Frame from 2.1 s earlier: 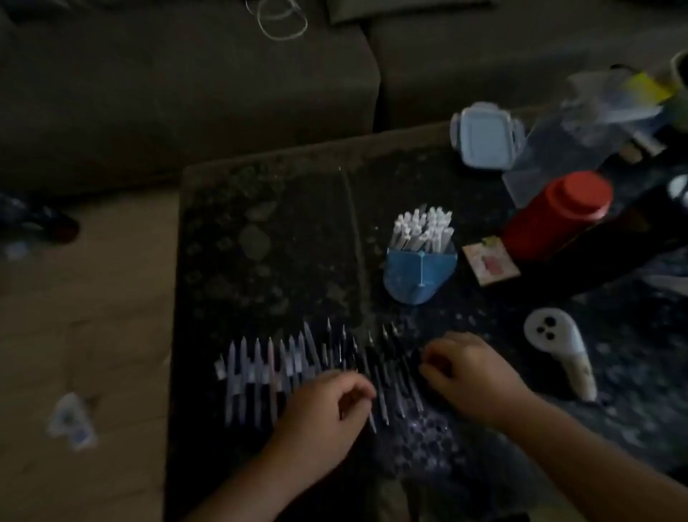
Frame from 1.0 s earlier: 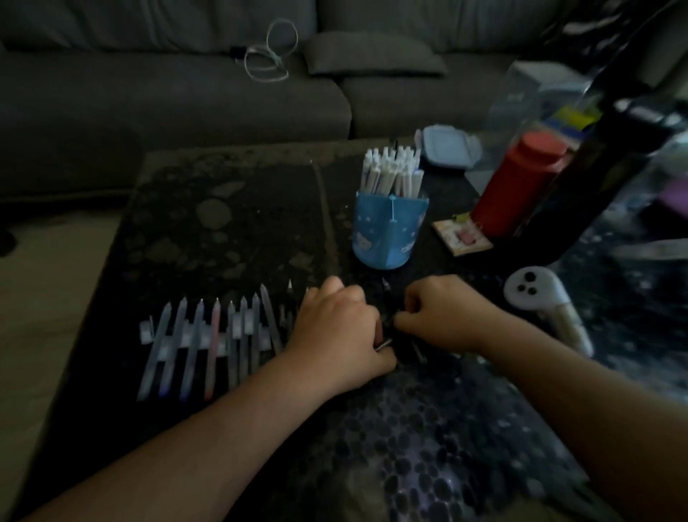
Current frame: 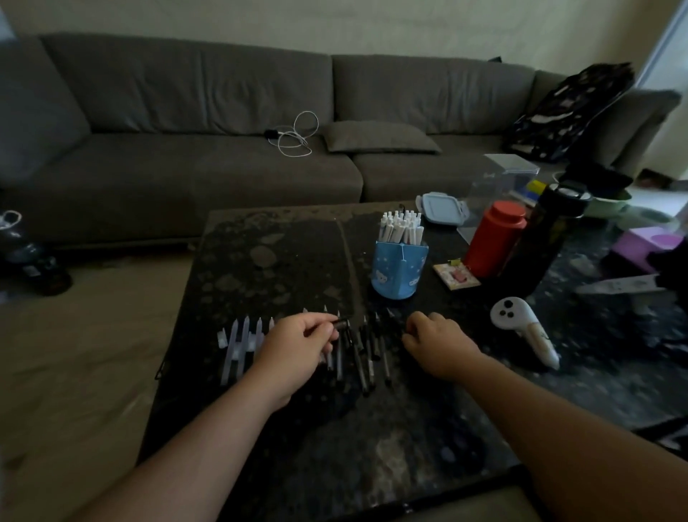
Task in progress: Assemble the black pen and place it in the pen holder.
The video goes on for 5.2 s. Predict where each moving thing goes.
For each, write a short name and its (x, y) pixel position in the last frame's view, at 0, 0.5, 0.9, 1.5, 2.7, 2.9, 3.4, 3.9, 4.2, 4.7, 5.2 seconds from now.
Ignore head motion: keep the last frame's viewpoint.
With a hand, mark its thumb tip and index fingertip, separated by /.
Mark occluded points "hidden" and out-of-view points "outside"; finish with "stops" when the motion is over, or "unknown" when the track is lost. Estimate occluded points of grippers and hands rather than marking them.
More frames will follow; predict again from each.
blue pen holder: (398, 269) (398, 269) (398, 269) (398, 269) (398, 269) (398, 269) (397, 266) (430, 261) stops
black pen: (398, 322) (412, 304) (399, 288) (383, 298) (438, 208) (413, 229) (408, 252) stops
black pen: (383, 348) (383, 348) (383, 348) (383, 348) (383, 348) (383, 348) (383, 348) (383, 348) (383, 348) (404, 330) (413, 305)
black pen cap: (340, 323) (356, 300) (335, 289) (341, 298) hidden hidden hidden hidden hidden hidden hidden
black pen cap: hidden hidden hidden hidden (380, 342) (380, 342) (380, 342) hidden hidden hidden (357, 298)
left hand: (325, 323)/(339, 316) (340, 303)/(352, 297) (327, 293)/(330, 290) (328, 292)/(333, 288) (323, 282)/(342, 285) (326, 286)/(345, 290) (329, 289)/(349, 295) (346, 309)/(356, 309) (378, 344)/(372, 323) (396, 348)/(397, 337) (348, 304)/(350, 292)
right hand: (401, 336)/(408, 333) (412, 307)/(418, 316) (393, 292)/(399, 289) (375, 301)/(381, 296) (445, 199)/(451, 193) (409, 231)/(407, 222) (409, 245)/(412, 231) (394, 323)/(401, 321) (386, 362)/(400, 348) (409, 349)/(410, 329) (413, 311)/(403, 302)

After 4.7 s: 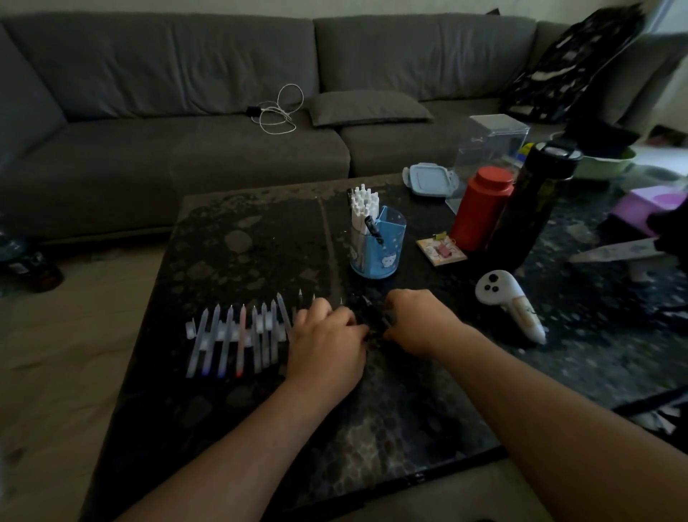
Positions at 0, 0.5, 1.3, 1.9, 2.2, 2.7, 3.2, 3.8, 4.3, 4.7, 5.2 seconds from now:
blue pen holder: (376, 246) (376, 246) (376, 246) (376, 246) (376, 246) (376, 246) (376, 246) (376, 246) (354, 239) stops
black pen: (380, 311) (388, 285) (358, 269) (357, 279) (345, 285) (329, 290) (349, 236) (380, 210) (369, 214) stops
black pen: (344, 339) (344, 339) (344, 339) (344, 339) (344, 339) (344, 339) (344, 339) (344, 339) (344, 339) (344, 339) (378, 342)
black pen cap: hidden (320, 281) (306, 274) (311, 280) (310, 280) (302, 285) (328, 228) hidden hidden hidden hidden
left hand: (368, 331)/(372, 319) (316, 287)/(319, 274) (293, 279)/(302, 270) (290, 272)/(300, 270) (292, 274)/(307, 271) (282, 273)/(296, 272) (295, 277)/(301, 253) (313, 300)/(325, 292) (316, 305)/(330, 300) (322, 310)/(324, 297) (350, 327)/(341, 304)
right hand: (385, 331)/(388, 310) (388, 292)/(379, 282) (351, 269)/(349, 259) (344, 278)/(343, 268) (336, 279)/(336, 277) (320, 290)/(321, 289) (344, 243)/(333, 233) (383, 216)/(385, 205) (393, 227)/(392, 216) (336, 343)/(358, 337) (359, 333)/(387, 326)

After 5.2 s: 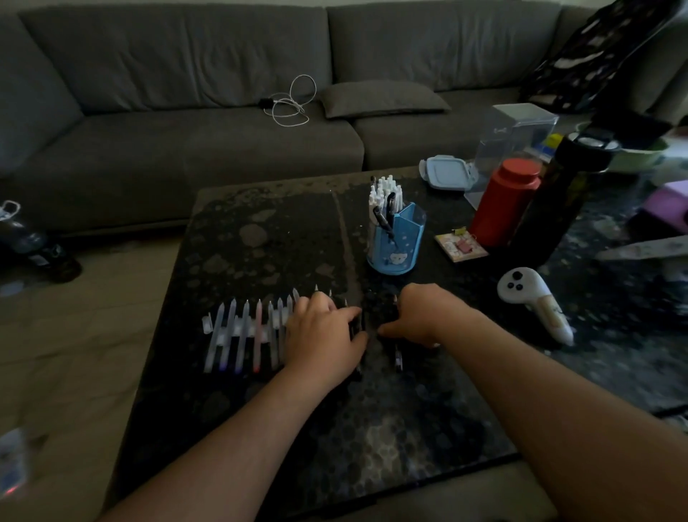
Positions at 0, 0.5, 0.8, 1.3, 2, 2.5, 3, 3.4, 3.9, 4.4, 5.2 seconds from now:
black pen: (398, 340) (390, 308) (386, 290) (361, 265) (355, 268) (343, 273) (339, 270) (434, 180) (401, 218) hidden hidden
black pen: (351, 342) (351, 342) (351, 342) (351, 342) (351, 342) (351, 342) (351, 342) (351, 342) (351, 342) (351, 342) (389, 299)
black pen cap: hidden hidden (343, 286) (308, 264) (320, 267) (319, 269) (388, 206) (453, 147) hidden hidden hidden
black pen cap: hidden hidden hidden (340, 319) (340, 319) (340, 319) (340, 319) hidden hidden hidden (332, 271)
left hand: (369, 325)/(359, 300) (365, 325)/(358, 328) (329, 280)/(340, 280) (289, 264)/(301, 258) (300, 263)/(313, 259) (294, 265)/(308, 261) (326, 263)/(325, 245) (343, 282)/(347, 267) (342, 292)/(353, 284) (343, 316)/(338, 296) (320, 274)/(331, 265)
right hand: (377, 330)/(406, 324) (387, 309)/(405, 324) (384, 304)/(389, 308) (363, 265)/(358, 255) (354, 268)/(351, 260) (341, 270)/(337, 270) (338, 271)/(328, 269) (447, 159)/(449, 155) (405, 224)/(402, 208) (343, 347)/(372, 338) (381, 302)/(385, 307)

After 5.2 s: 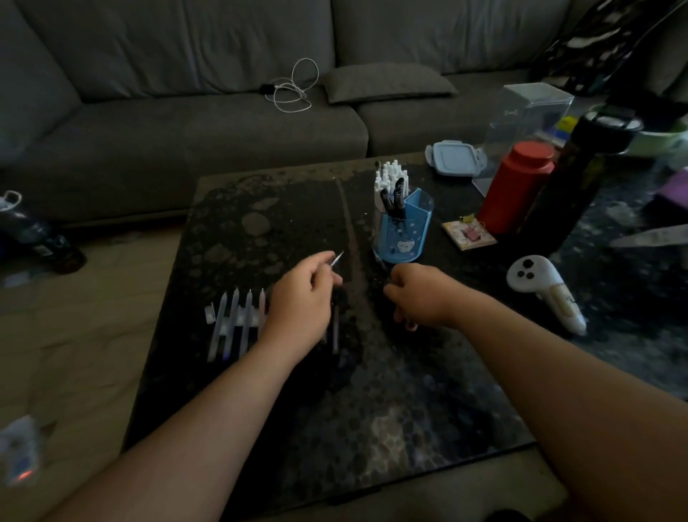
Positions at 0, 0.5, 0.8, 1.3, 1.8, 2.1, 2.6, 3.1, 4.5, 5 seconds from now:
blue pen holder: (401, 230) (401, 230) (401, 230) (401, 230) (401, 230) (401, 230) (401, 230) (387, 227) stops
black pen: (396, 288) (366, 257) (360, 256) (350, 264) (347, 264) (345, 267) (441, 168) (405, 193) hidden hidden
black pen: (335, 323) (335, 323) (335, 323) (335, 323) (335, 323) (335, 323) (335, 323) (335, 323) (335, 323) (347, 307)
black pen cap: (337, 259) (308, 259) (311, 259) (318, 258) (321, 257) (332, 262) (462, 143) hidden hidden hidden
left hand: (323, 262)/(335, 254) (283, 252)/(307, 254) (287, 248)/(309, 251) (298, 246)/(306, 253) (301, 246)/(310, 243) (314, 252)/(315, 238) (312, 251)/(320, 240) (314, 253)/(325, 245) (332, 306)/(327, 279) (344, 309)/(331, 286)
right hand: (387, 291)/(391, 296) (362, 257)/(359, 252) (357, 254)/(355, 245) (348, 257)/(345, 261) (339, 266)/(343, 265) (343, 275)/(333, 264) (446, 163)/(438, 157) (414, 192)/(422, 158) (332, 313)/(356, 316) (350, 312)/(370, 317)

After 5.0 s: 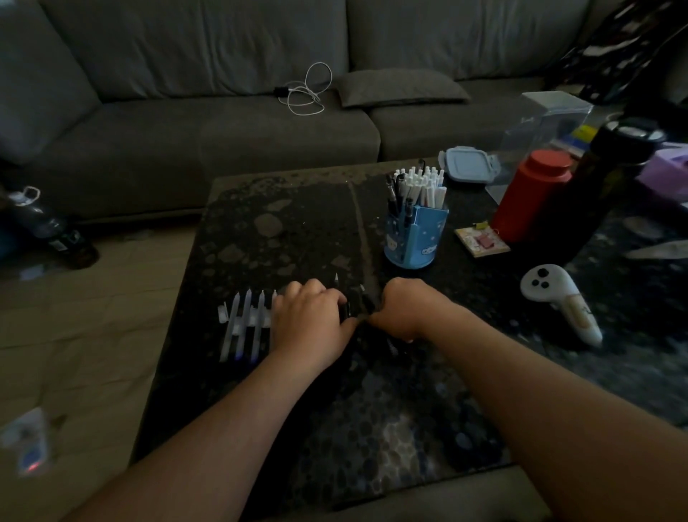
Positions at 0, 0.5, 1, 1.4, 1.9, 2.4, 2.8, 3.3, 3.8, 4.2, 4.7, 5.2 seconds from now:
black pen: (374, 313) (389, 267) (371, 255) (363, 258) (347, 267) (348, 264) (444, 161) (427, 189) hidden hidden hidden hidden
black pen: (341, 312) (341, 312) (341, 312) (341, 312) (341, 312) (341, 312) (341, 312) (341, 312) (341, 312) (341, 312) (381, 279) (384, 249)
black pen cap: hidden (347, 285) (312, 255) (319, 257) (319, 260) (326, 256) (440, 147) hidden hidden hidden hidden hidden
black pen cap: hidden hidden hidden hidden hidden (330, 304) hidden hidden hidden hidden (340, 281) (319, 260)
left hand: (357, 313)/(343, 289) (349, 286)/(356, 277) (292, 255)/(303, 252) (301, 250)/(309, 247) (297, 251)/(314, 251) (310, 241)/(317, 240) (331, 262)/(341, 252) (323, 267)/(327, 254) (324, 287)/(325, 270) (339, 301)/(334, 288) (337, 279)/(341, 273) (303, 254)/(304, 249)
right hand: (363, 316)/(382, 322) (388, 272)/(389, 275) (375, 257)/(367, 244) (368, 258)/(358, 246) (340, 264)/(339, 263) (332, 266)/(326, 270) (442, 159)/(440, 153) (428, 193)/(425, 181) (420, 210)/(421, 192) (340, 306)/(333, 307) (370, 308)/(379, 286) (385, 258)/(374, 233)

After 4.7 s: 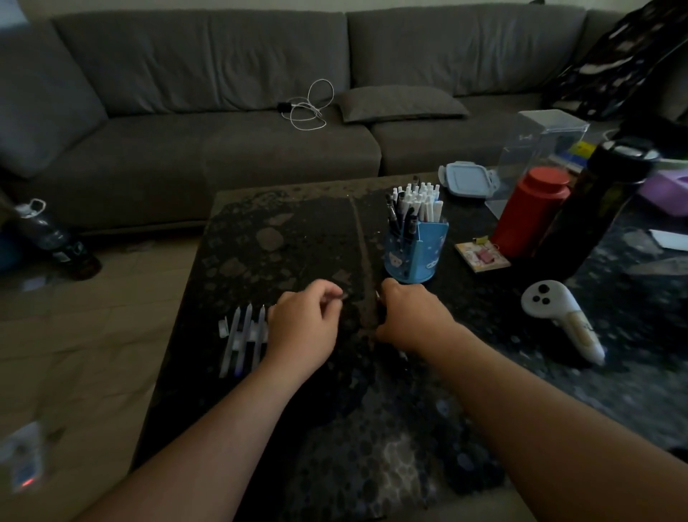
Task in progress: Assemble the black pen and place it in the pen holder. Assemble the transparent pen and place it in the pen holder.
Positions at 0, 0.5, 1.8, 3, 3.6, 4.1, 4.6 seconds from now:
black pen: (381, 300) (385, 269) (345, 285) (421, 214) hidden hidden hidden
transparent pen: (320, 330) (320, 330) (320, 330) (320, 330) (320, 330) (321, 319) (358, 306)
black pen cap: (340, 296) (319, 276) (324, 279) hidden hidden hidden hidden
left hand: (337, 295)/(341, 288) (303, 270)/(304, 265) (304, 274)/(321, 268) (348, 285)/(365, 284) (297, 307)/(308, 288) (322, 320)/(311, 310) (339, 341)/(311, 319)
right hand: (369, 324)/(379, 302) (384, 274)/(374, 249) (343, 287)/(337, 283) (425, 217)/(420, 215) (339, 295)/(336, 286) (317, 339)/(331, 310) (355, 333)/(359, 298)

